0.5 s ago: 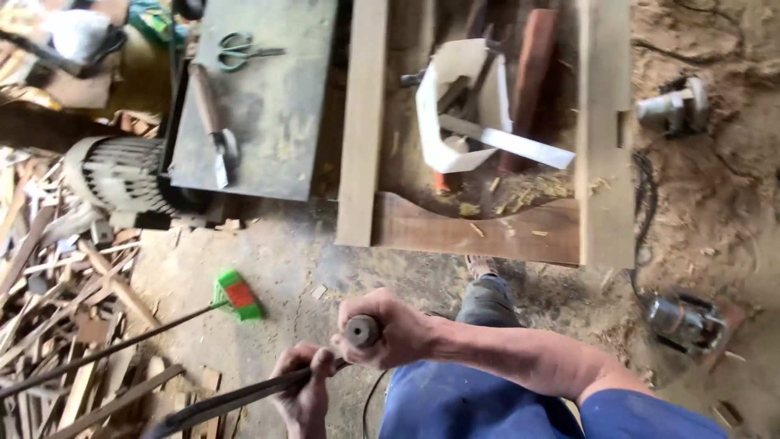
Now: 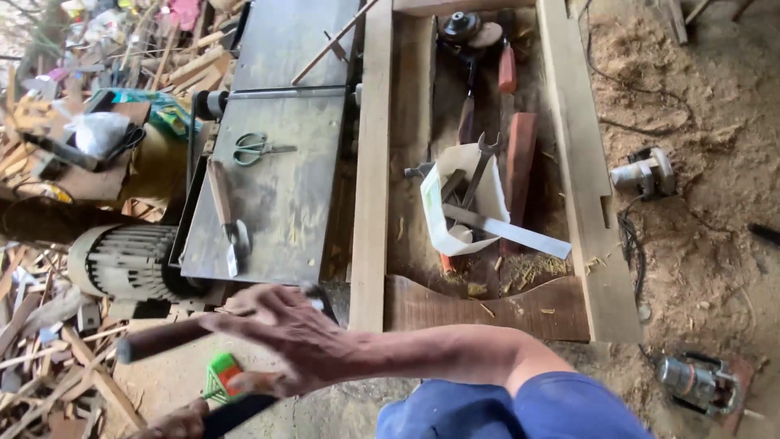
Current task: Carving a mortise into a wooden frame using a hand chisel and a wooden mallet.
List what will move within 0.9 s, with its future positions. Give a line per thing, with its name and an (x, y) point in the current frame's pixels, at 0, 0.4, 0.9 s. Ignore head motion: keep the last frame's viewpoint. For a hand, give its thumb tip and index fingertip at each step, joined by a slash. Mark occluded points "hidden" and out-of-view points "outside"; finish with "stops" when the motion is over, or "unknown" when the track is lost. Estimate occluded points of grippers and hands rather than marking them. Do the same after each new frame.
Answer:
long metal bar clamp: (238, 396) (201, 280) (283, 258)
left hand: (128, 427)/(165, 427) (170, 289)/(196, 284) (260, 279)/(286, 280)
right hand: (242, 384)/(221, 330) (439, 333)/(434, 324) (533, 289)/(551, 279)

